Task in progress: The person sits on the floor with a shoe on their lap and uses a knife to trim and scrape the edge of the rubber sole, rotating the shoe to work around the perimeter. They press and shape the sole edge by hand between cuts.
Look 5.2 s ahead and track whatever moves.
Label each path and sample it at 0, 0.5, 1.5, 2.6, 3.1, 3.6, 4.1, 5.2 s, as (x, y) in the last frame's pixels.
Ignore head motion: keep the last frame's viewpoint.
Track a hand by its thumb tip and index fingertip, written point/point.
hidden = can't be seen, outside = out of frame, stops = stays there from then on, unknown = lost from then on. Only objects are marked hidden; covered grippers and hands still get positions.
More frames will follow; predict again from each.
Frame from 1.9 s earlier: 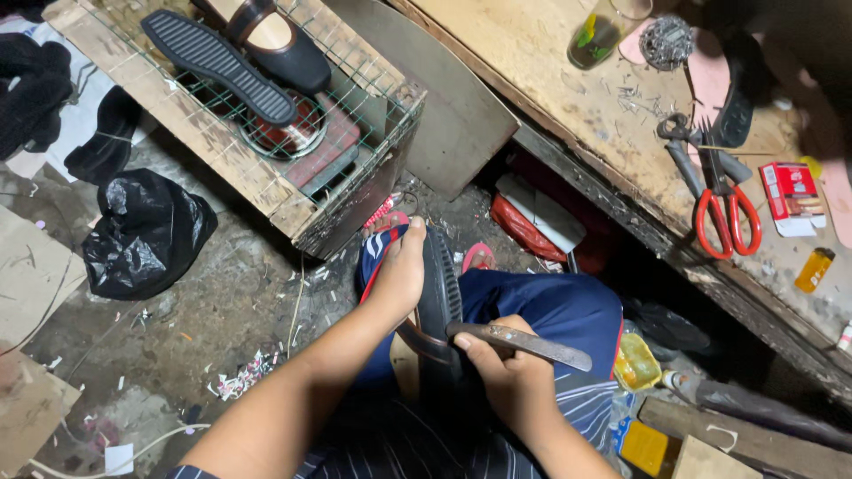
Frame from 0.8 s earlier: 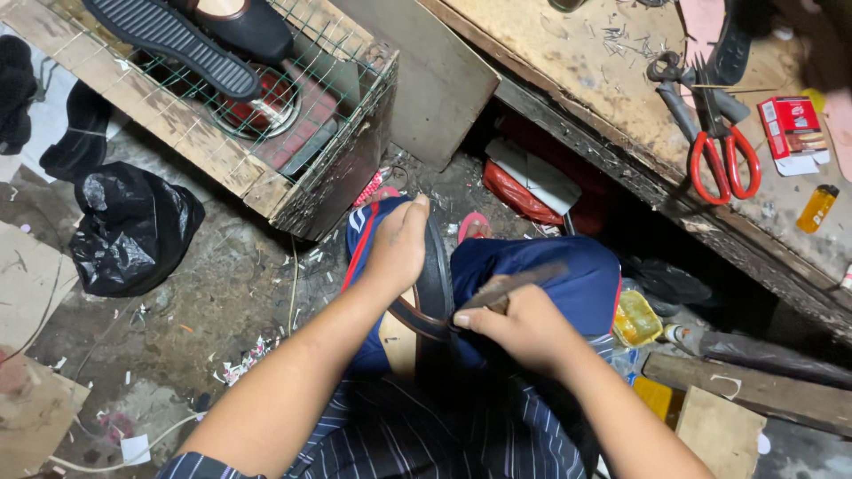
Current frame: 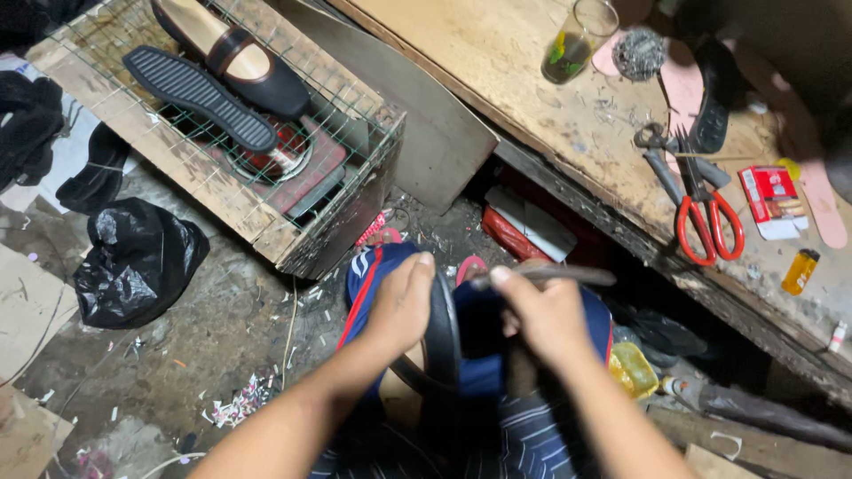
black strap shoe on a wooden last: (434, 362) (432, 356) (428, 327) (438, 319) (458, 339) (446, 331) (440, 331) (462, 306)
cobbler's hammer with wooden handle: (532, 278) (506, 262) (598, 346) (577, 344) (565, 348) (566, 346) (495, 282) (525, 326)
left hand: (425, 258)/(429, 276) (442, 279)/(444, 285) (474, 369)/(474, 310) (494, 387)/(499, 336) (458, 338)/(457, 286) (417, 276)/(403, 260) (418, 274)/(402, 259) (416, 307)/(406, 281)
right hand: (472, 291)/(484, 299) (459, 276)/(467, 291) (533, 354)/(550, 338) (528, 364)/(543, 364) (514, 372)/(528, 370) (514, 370)/(529, 369) (459, 321)/(474, 319) (532, 394)/(546, 371)

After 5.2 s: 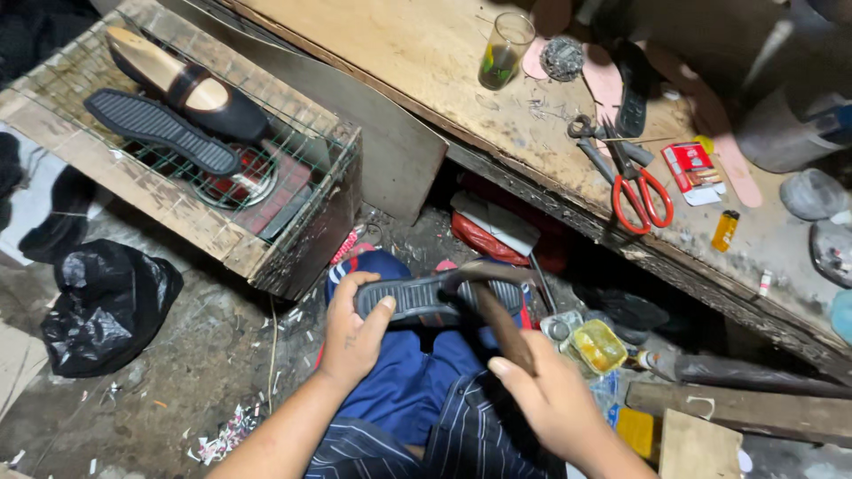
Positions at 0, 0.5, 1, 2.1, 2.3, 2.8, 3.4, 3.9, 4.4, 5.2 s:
black strap shoe on a wooden last: (433, 298) (440, 297) (439, 297) (444, 302) (444, 305) (448, 306) (438, 308) (439, 304) (445, 311) (405, 364)
cobbler's hammer with wooden handle: (493, 309) (699, 346) (554, 309) (575, 348) (524, 365) (542, 343) (478, 324) (581, 373) (454, 335) (485, 324)
left hand: (390, 305)/(378, 281) (389, 301)/(380, 278) (439, 326)/(462, 256) (444, 339)/(488, 273) (448, 334)/(490, 272) (431, 332)/(430, 261) (411, 336)/(402, 291) (412, 334)/(401, 284) (408, 336)/(395, 282) (394, 295)/(392, 315)
right hand: (505, 369)/(518, 349) (573, 378)/(568, 377) (558, 375)/(555, 360) (561, 404)/(560, 400) (533, 398)/(541, 388) (530, 391)/(539, 381) (495, 389)/(506, 364) (490, 385)/(501, 368) (463, 384)/(473, 371) (458, 349)/(461, 349)

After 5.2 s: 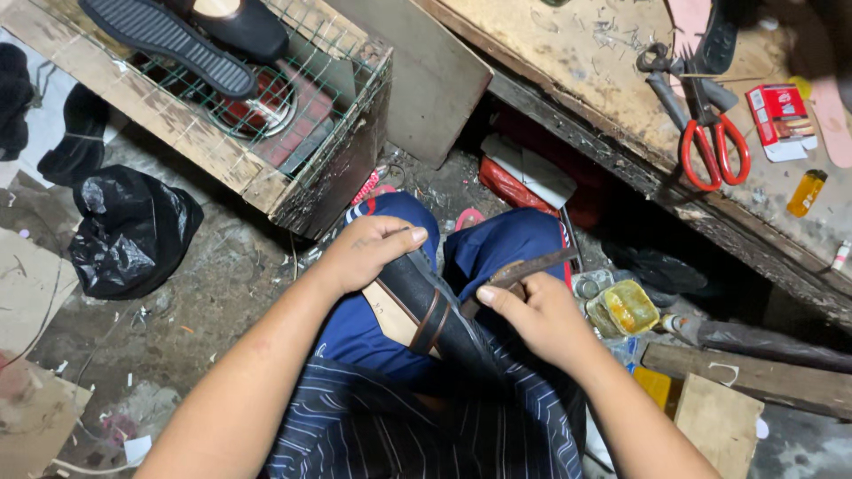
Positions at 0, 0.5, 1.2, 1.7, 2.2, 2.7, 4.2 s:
black strap shoe on a wooden last: (429, 309) (429, 307) (425, 312) (423, 317) (433, 276) (437, 283) (429, 299)
cobbler's hammer with wooden handle: (516, 274) (502, 256) (559, 326) (528, 314) (599, 292) (568, 304) (514, 237)
left hand: (421, 237)/(417, 258) (418, 223)/(418, 247) (423, 241)/(415, 259) (421, 242)/(413, 256) (395, 201)/(402, 213) (405, 206)/(398, 220) (421, 218)/(415, 244)
right hand: (486, 297)/(488, 298) (469, 279)/(478, 278) (519, 343)/(528, 344) (491, 326)/(497, 327) (558, 305)/(563, 303) (515, 319)/(529, 312) (467, 255)/(471, 260)

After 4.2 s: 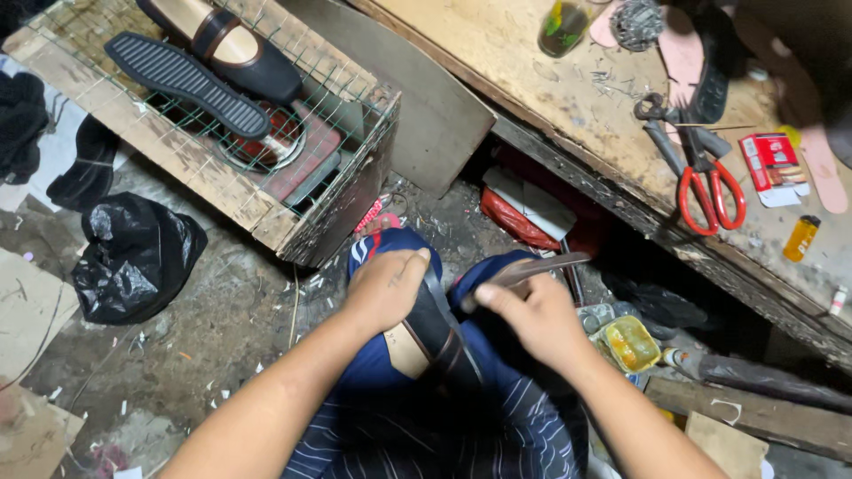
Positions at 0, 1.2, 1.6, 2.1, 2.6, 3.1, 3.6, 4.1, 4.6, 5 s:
black strap shoe on a wooden last: (434, 333) (456, 337) (459, 347) (448, 347) (453, 356) (435, 347) (403, 350) (417, 346) (429, 342) (427, 331)
cobbler's hammer with wooden handle: (519, 274) (524, 313) (517, 309) (542, 310) (560, 357) (556, 359) (492, 366) (476, 390) (557, 371) (560, 380)
left hand: (427, 253)/(420, 277) (440, 249)/(456, 261) (443, 253)/(453, 271) (444, 339)/(456, 279) (443, 365)/(469, 288) (435, 357)/(455, 262) (402, 334)/(420, 280) (431, 354)/(441, 308) (429, 372)/(449, 291) (438, 372)/(447, 278)
right hand: (473, 292)/(476, 296) (469, 314)/(497, 304) (464, 298)/(496, 296) (484, 315)/(516, 319) (491, 354)/(525, 352) (485, 344)/(519, 343) (445, 346)/(471, 342) (449, 380)/(467, 362) (483, 361)/(522, 359) (491, 370)/(528, 367)

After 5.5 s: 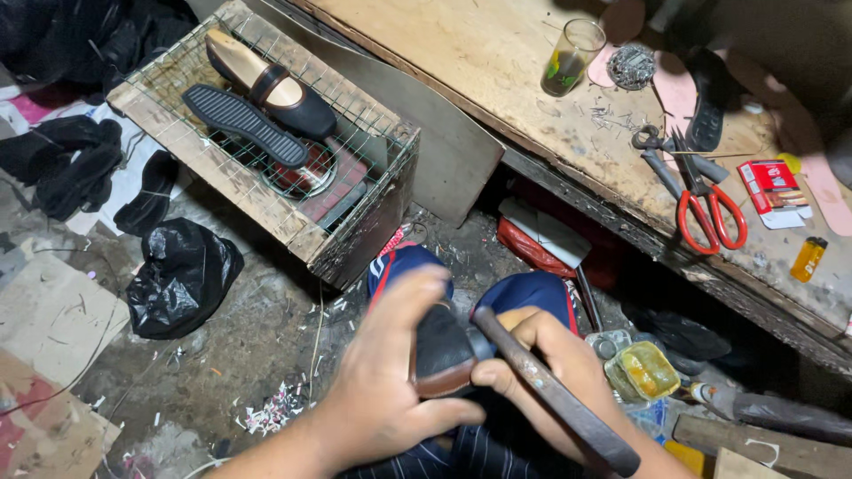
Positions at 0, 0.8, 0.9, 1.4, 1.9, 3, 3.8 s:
black strap shoe on a wooden last: (445, 351) (470, 321) (471, 320) (476, 312) (463, 303) (407, 313) (407, 313)
cobbler's hammer with wooden handle: (539, 383) (543, 434) (542, 433) (555, 412) (534, 388) (495, 331) (484, 311)
left hand: (465, 395)/(417, 291) (454, 303)/(478, 301) (453, 304)/(475, 303) (462, 311)/(484, 308) (444, 318)/(471, 307) (412, 240)/(376, 234) (408, 242)/(384, 230)
right hand: (483, 372)/(516, 354) (510, 402)/(537, 410) (509, 405)/(535, 413) (513, 395)/(539, 397) (492, 378)/(526, 372) (458, 338)/(462, 334) (447, 323)/(455, 318)

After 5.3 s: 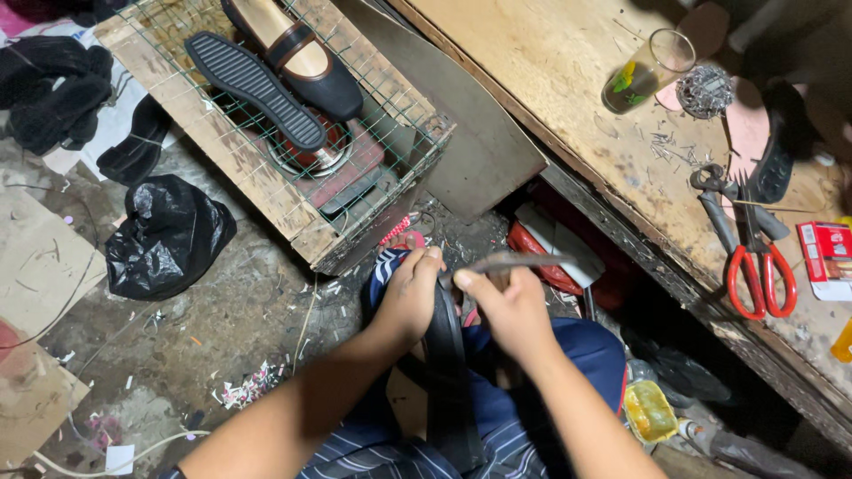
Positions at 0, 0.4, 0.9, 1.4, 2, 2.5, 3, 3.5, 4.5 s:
black strap shoe on a wooden last: (442, 366) (451, 348) (462, 353) (474, 373) (451, 375) (443, 364) (448, 356) (410, 295) (490, 282)
cobbler's hammer with wooden handle: (503, 266) (541, 293) (613, 393) (604, 381) (639, 441) (620, 416) (595, 405) (514, 424) (612, 390)
left hand: (430, 250)/(443, 265) (435, 231)/(472, 280) (498, 320)/(499, 334) (488, 365)/(508, 337) outside/(498, 397) (530, 471)/(506, 395) (476, 411)/(460, 435) (415, 288)/(433, 298) (378, 298)/(428, 241)
right hand: (463, 276)/(464, 282) (520, 304)/(510, 317) (538, 394)/(563, 385) (519, 414)/(556, 370) (563, 443)/(589, 441) (552, 444)/(583, 445) (515, 416)/(549, 386) (457, 414)/(488, 421) (550, 411)/(576, 369)

